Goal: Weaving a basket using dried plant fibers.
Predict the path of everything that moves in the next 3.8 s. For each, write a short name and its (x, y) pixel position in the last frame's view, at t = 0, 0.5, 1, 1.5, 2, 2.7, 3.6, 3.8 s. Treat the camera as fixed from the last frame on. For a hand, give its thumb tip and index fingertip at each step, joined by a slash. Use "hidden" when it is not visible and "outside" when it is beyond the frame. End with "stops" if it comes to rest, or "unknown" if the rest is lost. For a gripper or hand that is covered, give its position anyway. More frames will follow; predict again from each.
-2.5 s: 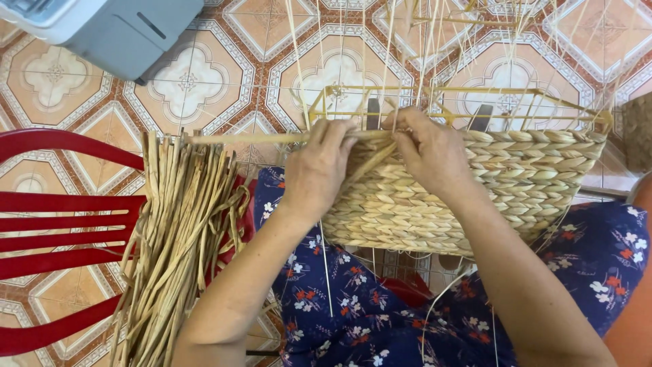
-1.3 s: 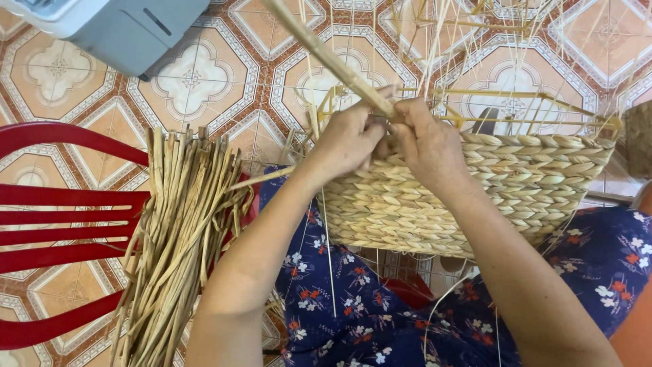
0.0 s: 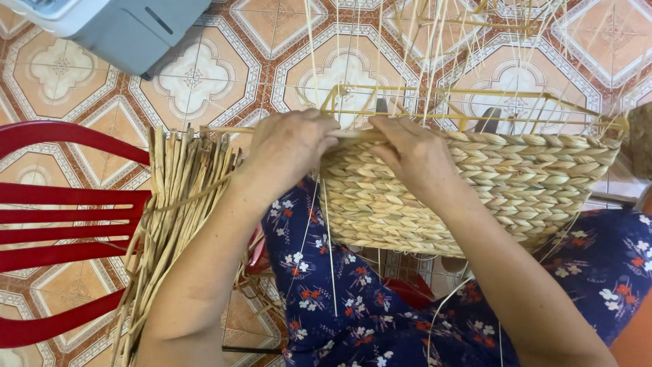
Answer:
long dried fiber strand: (204, 190) (237, 151) (233, 186) (345, 173) (361, 153) (230, 162) (185, 143) (171, 155)
short dried fiber strand: (244, 131) (277, 156) (280, 148) (327, 108) (274, 140) (344, 137) (229, 149) (256, 154)
left hand: (334, 141)/(335, 133) (358, 139)/(354, 143) (362, 131)/(359, 121) (378, 108)/(380, 115) (354, 141)/(353, 124) (328, 152)/(334, 131) (328, 125)/(323, 116) (341, 136)/(341, 124)
right hand: (375, 142)/(378, 123) (375, 128)/(376, 130) (381, 123)/(384, 116) (395, 124)/(395, 113) (376, 127)/(374, 123) (356, 145)/(361, 124) (361, 128)/(366, 120) (363, 126)/(368, 114)

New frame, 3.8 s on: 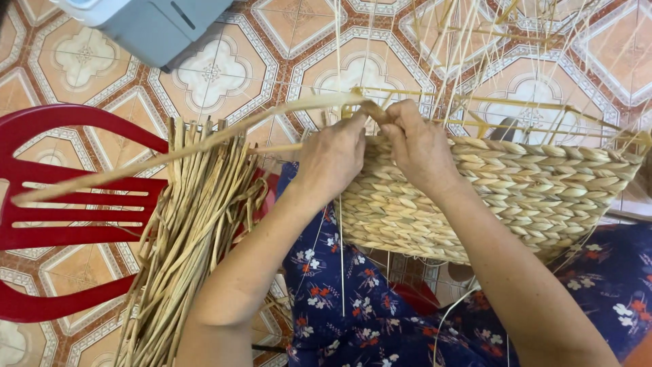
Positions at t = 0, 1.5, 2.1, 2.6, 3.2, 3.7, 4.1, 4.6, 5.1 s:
long dried fiber strand: (199, 145) (209, 197) (244, 225) (353, 147) (221, 120) (298, 58) (301, 55) (315, 56) (377, 159)
short dried fiber strand: (280, 149) (334, 133) (324, 90) (338, 135) (340, 142) (342, 148) (343, 153) (332, 176) (332, 176)
left hand: (366, 135)/(366, 124) (335, 139)/(329, 125) (369, 145)/(368, 139) (339, 154)/(330, 130) (336, 146)/(325, 138) (337, 123)/(336, 125) (336, 127)/(299, 105) (342, 126)/(350, 116) (340, 123)/(350, 122)
right hand: (387, 126)/(393, 115) (356, 138)/(360, 128) (372, 122)/(371, 116) (365, 119)/(370, 113) (346, 134)/(345, 123) (361, 125)/(366, 112) (358, 124)/(367, 109) (364, 152)/(355, 123) (357, 149)/(350, 130)

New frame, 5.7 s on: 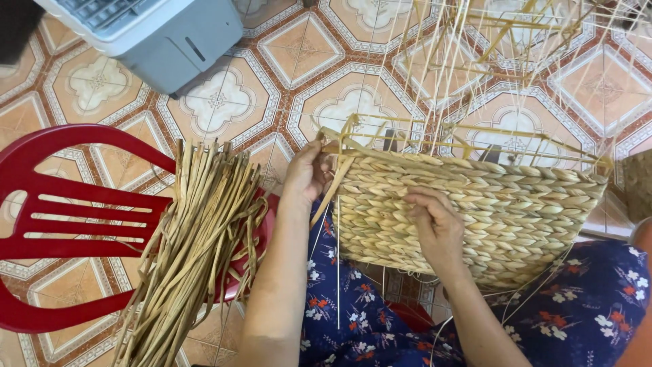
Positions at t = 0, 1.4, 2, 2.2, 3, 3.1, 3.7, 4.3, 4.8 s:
long dried fiber strand: (382, 156) (326, 151) (283, 142) (273, 138) (245, 112) (238, 103) (221, 95) (248, 129) (296, 118)
short dried fiber strand: (331, 191) (331, 191) (331, 191) (334, 180) (319, 186) (318, 186) (308, 152) (338, 141) (359, 142)
left hand: (320, 139)/(327, 133) (287, 135)/(296, 132) (284, 159)/(267, 144) (329, 209)/(335, 203) (329, 180)/(329, 179) (333, 182)/(329, 177) (330, 147)/(329, 143) (344, 147)/(349, 147) (357, 146)/(357, 146)
right hand: (419, 205)/(408, 197) (417, 206)/(405, 200) (394, 165)/(384, 161) (336, 136)/(332, 129) (327, 139)/(328, 133) (327, 138)/(328, 132) (334, 133)/(333, 129) (366, 115)/(362, 120) (365, 140)/(368, 135)

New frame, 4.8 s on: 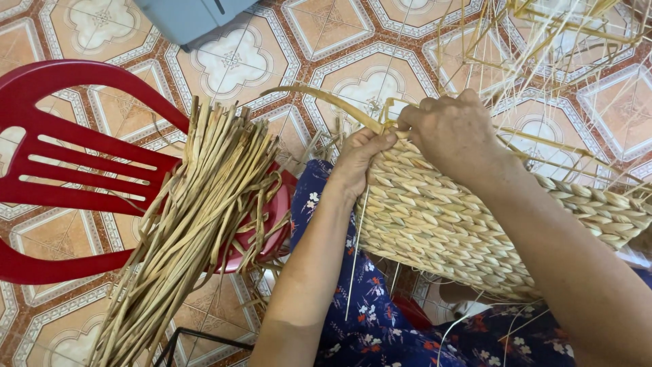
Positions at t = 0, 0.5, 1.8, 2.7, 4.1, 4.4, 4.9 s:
woven basket on wire frame: (494, 214) (494, 214) (505, 214) stops
long dried fiber strand: (326, 97) (305, 120) (459, 240) (452, 151) (555, 209) (485, 241) (443, 161)
short dried fiber strand: (399, 134) hidden hidden (396, 171) (429, 131) hidden hidden
left hand: (391, 138)/(390, 138) (370, 124)/(378, 127) (395, 149)/(405, 144) (418, 140)/(428, 134) (422, 130)/(424, 132) (431, 138)/(423, 139) (423, 123)/(427, 109)
right hand: (406, 132)/(408, 127) (391, 129)/(401, 124) (408, 182)/(413, 168) (442, 168)/(464, 137) (442, 145)/(446, 117) (427, 149)/(435, 140) (442, 149)/(453, 152)

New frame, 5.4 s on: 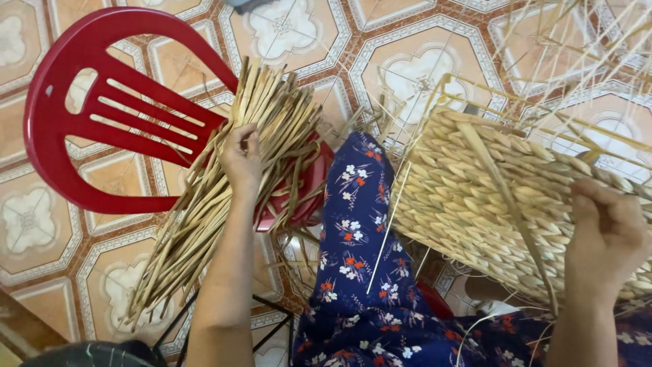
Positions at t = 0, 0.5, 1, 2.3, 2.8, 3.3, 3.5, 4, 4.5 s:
woven basket on wire frame: (525, 199) (525, 199) (525, 199) (565, 225) (565, 227) (563, 227) (562, 228) (564, 230) (567, 231)
long dried fiber strand: (511, 204) (511, 204) (511, 204) (511, 204) (511, 204) (511, 204) (521, 194) outside outside
pale dried fiber strand: hidden hidden hidden hidden (646, 215) (634, 225) (650, 210) outside outside
left hand: (260, 134)/(259, 127) (266, 146)/(261, 143) (264, 139)/(262, 138) (493, 138)/(498, 125) (474, 145)/(473, 138) (480, 131)/(475, 124) (488, 124)/(485, 116) (497, 127)/(488, 122) (508, 137)/(503, 138)
right hand: (575, 201)/(571, 191) (557, 218)/(554, 212) (552, 221)/(547, 214) unknown

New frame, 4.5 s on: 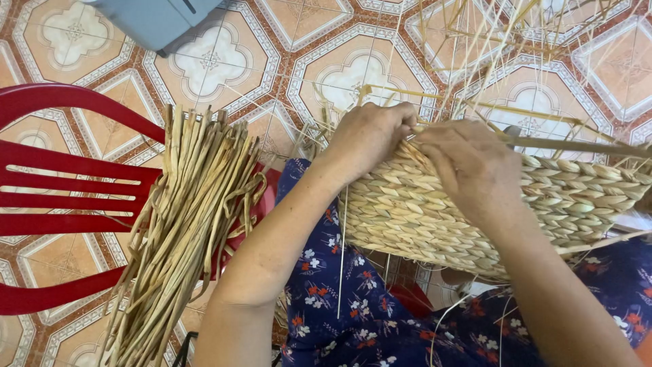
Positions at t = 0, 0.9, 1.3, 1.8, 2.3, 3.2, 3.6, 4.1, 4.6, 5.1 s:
woven basket on wire frame: (489, 199) (484, 197) (487, 196) (489, 196) (486, 197) (479, 201) (475, 195) (471, 196) stops
long dried fiber strand: (550, 145) (524, 157) (439, 144) (450, 161) (480, 214) (470, 175) (559, 115) (528, 116) (485, 155) (510, 161)
pale dried fiber strand: (565, 249) (531, 212) (567, 165) (545, 192) (588, 199) (561, 184) (599, 208) (564, 233) (531, 211) (577, 225)
left hand: (410, 128)/(408, 129) (413, 136)/(417, 129) (416, 125)/(410, 122) (415, 133)/(415, 128) (426, 137)/(430, 142) (420, 143)/(423, 117) (433, 137)/(422, 138) (428, 132)/(426, 133) (427, 133)/(435, 130) (440, 135)/(432, 131)
right hand: (425, 148)/(430, 139) (422, 159)/(432, 146) (450, 148)/(450, 143) (436, 123)/(435, 96) (491, 160)/(488, 139) (469, 192)/(475, 182) (474, 161)/(474, 150) (447, 148)/(448, 144) (476, 165)/(494, 167) (473, 188)/(477, 181)

